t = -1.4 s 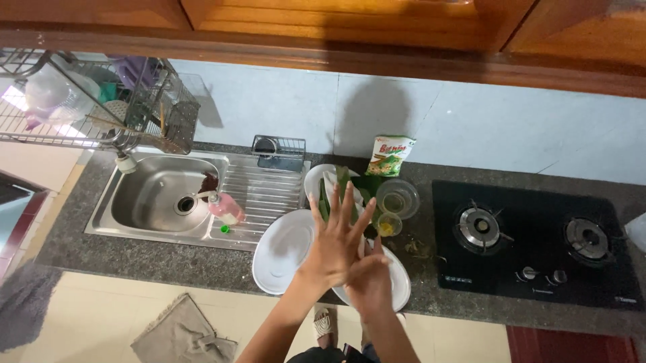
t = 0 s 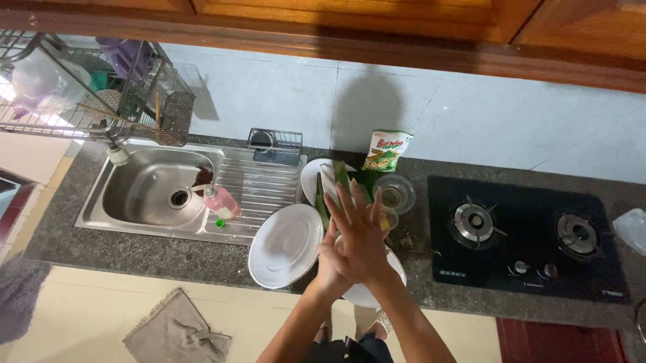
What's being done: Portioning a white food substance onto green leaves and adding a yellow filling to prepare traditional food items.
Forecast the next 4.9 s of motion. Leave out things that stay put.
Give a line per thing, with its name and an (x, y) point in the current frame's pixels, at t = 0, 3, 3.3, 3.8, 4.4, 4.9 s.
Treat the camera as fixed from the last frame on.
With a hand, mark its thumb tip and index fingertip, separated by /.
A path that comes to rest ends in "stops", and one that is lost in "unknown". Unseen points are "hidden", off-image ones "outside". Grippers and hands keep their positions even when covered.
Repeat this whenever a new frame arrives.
white dough ball: hidden (330, 232) (323, 233) (321, 242) (328, 253) (340, 249)
left hand: (322, 208)/(358, 203) (333, 186)/(353, 183) (312, 206)/(326, 203) (317, 231)/(319, 207) (327, 224)/(329, 208) (328, 247)/(336, 241)
right hand: (323, 237)/(322, 197) (326, 238)/(326, 198) (330, 231)/(334, 188) (318, 245)/(308, 211) (318, 258)/(314, 233) (374, 218)/(348, 214)

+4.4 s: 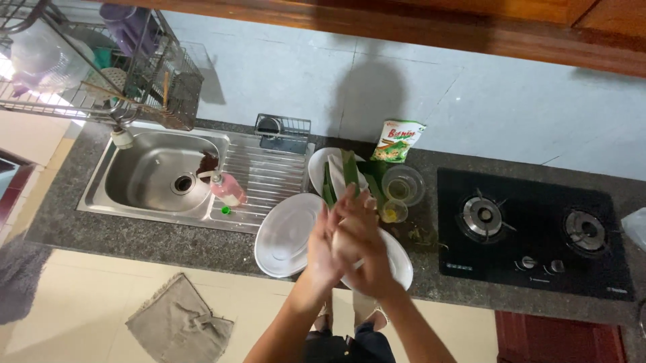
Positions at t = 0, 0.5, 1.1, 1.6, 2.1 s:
white dough ball: (342, 244) (353, 240) (279, 230) (272, 231) hidden
left hand: (340, 215)/(343, 198) (341, 238)/(349, 232) (285, 228)/(278, 229) (283, 224)/(276, 219) (299, 240)/(288, 218)
right hand: (335, 250)/(330, 224) (390, 210)/(362, 205) (378, 265)/(365, 264) (382, 278)/(371, 282) (363, 273)/(353, 279)

